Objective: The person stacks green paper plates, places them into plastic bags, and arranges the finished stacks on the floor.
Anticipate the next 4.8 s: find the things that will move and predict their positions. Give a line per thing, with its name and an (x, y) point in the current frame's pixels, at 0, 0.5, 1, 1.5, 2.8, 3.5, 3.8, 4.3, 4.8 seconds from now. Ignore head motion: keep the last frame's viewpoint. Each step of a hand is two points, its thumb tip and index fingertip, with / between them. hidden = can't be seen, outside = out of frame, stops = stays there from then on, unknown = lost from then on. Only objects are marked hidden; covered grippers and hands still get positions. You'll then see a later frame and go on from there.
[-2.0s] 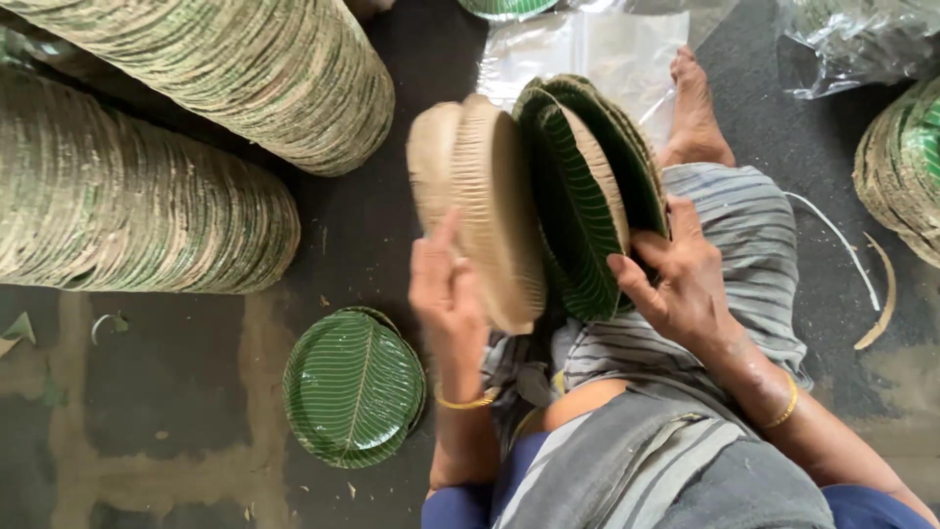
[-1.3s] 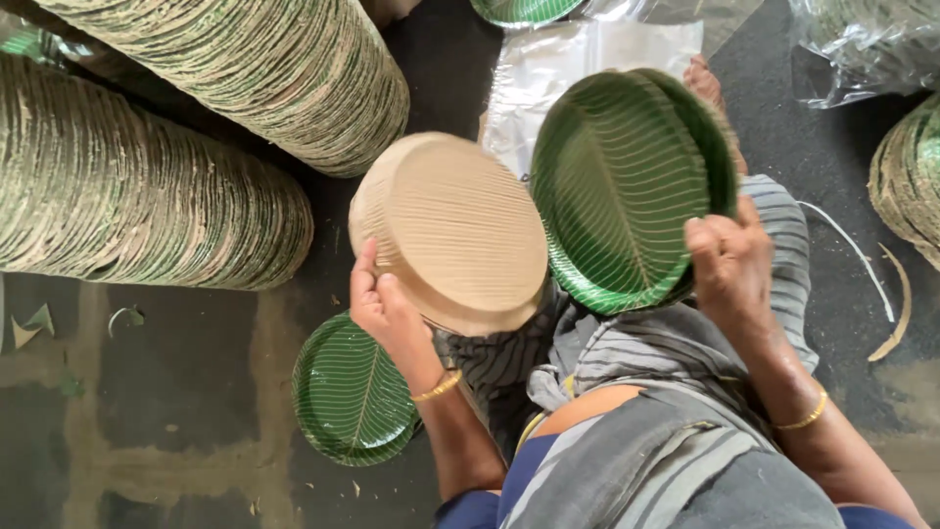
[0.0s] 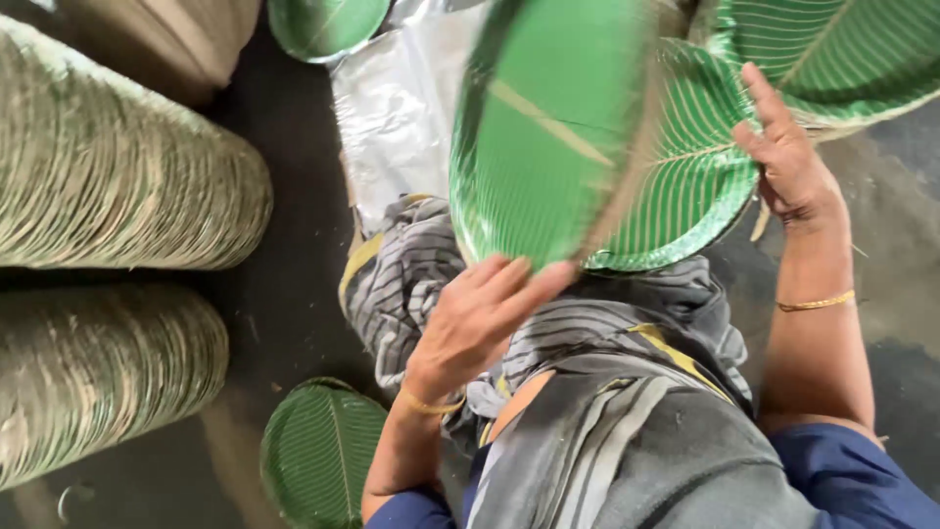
stack of green leaf-print paper plates: (587, 147) (644, 159) (627, 187) (647, 189) (620, 174) (629, 177) stops
clear plastic bag: hidden hidden hidden hidden (463, 108) (545, 158) (577, 171) (597, 163) (570, 176)
left hand: (519, 288)/(532, 246) (554, 164)/(520, 132) (543, 203)/(537, 192) (570, 157)/(563, 145) (472, 138)/(467, 141) (622, 242)/(624, 213) (629, 284)/(640, 240) (491, 230)/(490, 215) (409, 196)/(417, 206)
right hand: (730, 150)/(747, 64) (724, 147)/(734, 124) (676, 182)/(723, 117) (566, 227)/(584, 142) (551, 219)/(576, 139) (631, 169)/(613, 147) (652, 194)/(650, 170) (712, 165)/(701, 113) (699, 162)/(691, 161)

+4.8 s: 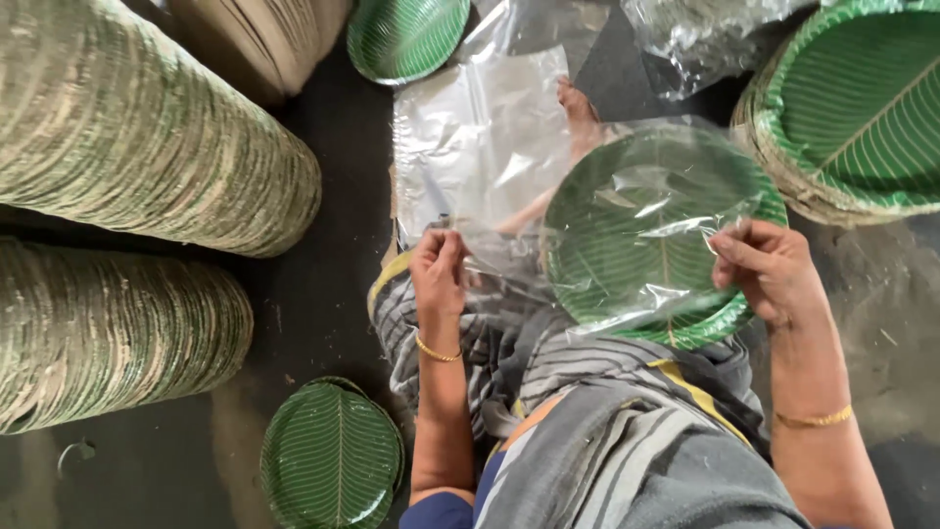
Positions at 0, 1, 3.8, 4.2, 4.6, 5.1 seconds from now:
stack of green leaf-print paper plates: (664, 235) (664, 235) (664, 235) (664, 235) (664, 235) (706, 264)
clear plastic bag: (602, 235) (569, 254) hidden (634, 112) (667, 146) (681, 147)
left hand: (451, 234)/(456, 244) (641, 299)/(625, 282) (512, 192)/(502, 182) (540, 160)/(542, 152) (568, 217)/(568, 200) (582, 222)/(586, 212)
right hand: (723, 238)/(715, 237) (645, 271)/(649, 285) unknown

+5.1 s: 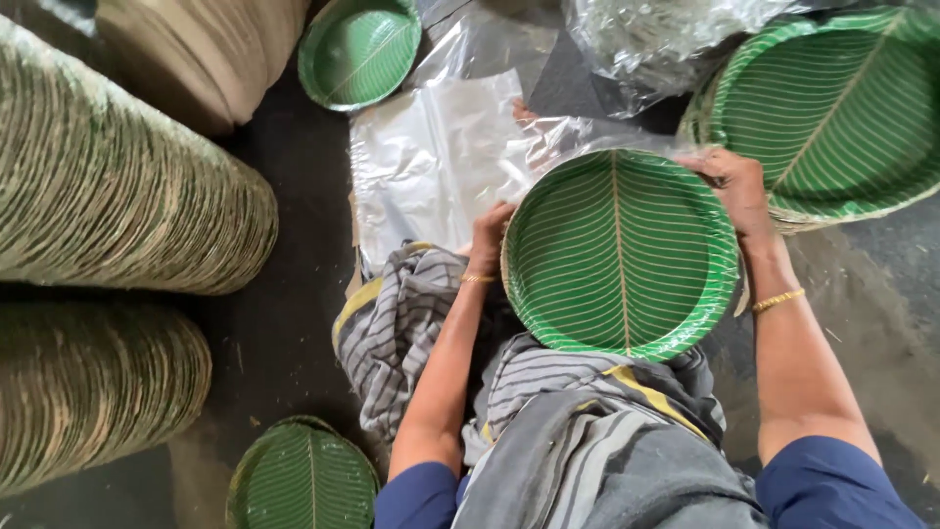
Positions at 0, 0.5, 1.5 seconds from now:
stack of green leaf-print paper plates: (620, 256) (632, 255) (654, 201)
clear plastic bag: (602, 144) (593, 164) (645, 195)
left hand: (520, 222)/(522, 212) (526, 218)/(511, 223) (504, 223)/(488, 231)
right hand: (679, 185)/(677, 158) (716, 188)/(690, 163) (795, 152)/(796, 155)

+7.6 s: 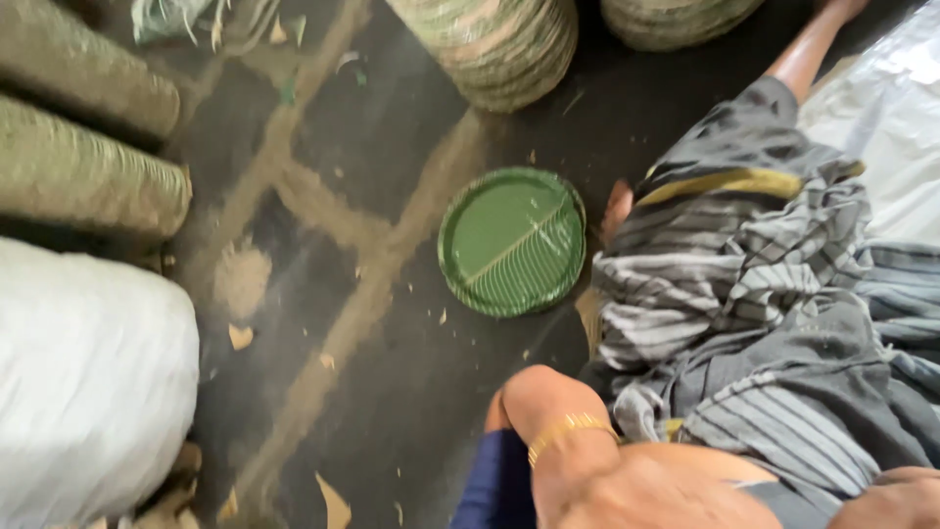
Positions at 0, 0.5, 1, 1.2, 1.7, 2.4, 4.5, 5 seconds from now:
small stack of green paper plates: (513, 242) (513, 242) (489, 244) (545, 204) (847, 284) outside hidden hidden

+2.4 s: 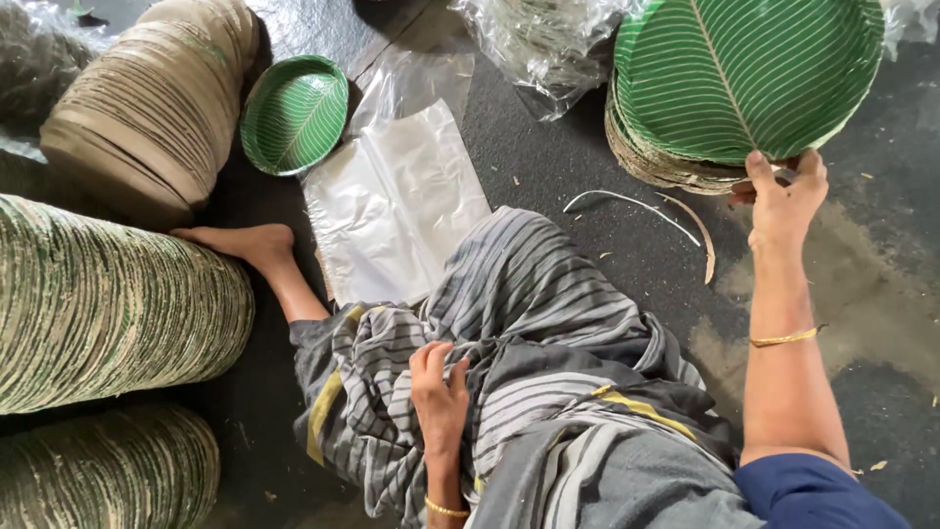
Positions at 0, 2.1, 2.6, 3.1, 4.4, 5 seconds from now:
thick stack of green paper plates: hidden outside outside (68, 447) (302, 485) (301, 468)
left hand: (458, 360)/(446, 347) outside outside (222, 476)/(210, 478) (343, 424)/(340, 431) (337, 422)/(336, 422)

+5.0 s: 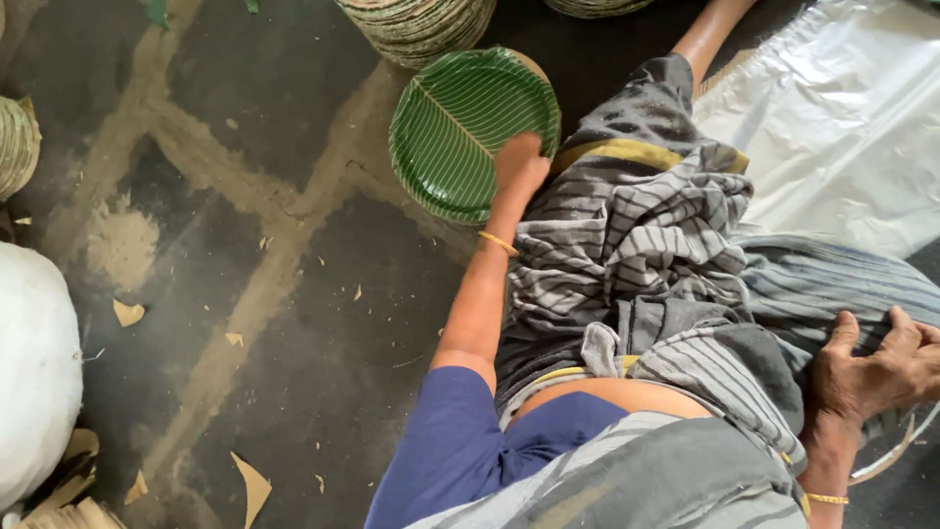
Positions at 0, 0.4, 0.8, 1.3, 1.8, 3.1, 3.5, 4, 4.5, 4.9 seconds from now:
thin bunch of green paper plates: hidden (541, 58) (865, 238) (888, 281) outside (891, 305) (929, 329) (879, 330) (865, 310) (845, 291)
left hand: (538, 153)/(535, 151) (526, 108)/(526, 104) (845, 324)/(850, 320) (855, 324)/(873, 331) (808, 308)/(852, 302) (726, 254)/(749, 223) (857, 403)/(933, 345) (917, 209)/(915, 158) outside outside
right hand: (843, 340)/(881, 333) (845, 313)/(870, 295) (885, 291)/outside outside outside (904, 403)/outside outside (898, 417)/(931, 392) (873, 390)/(916, 373) (863, 378)/(877, 364)

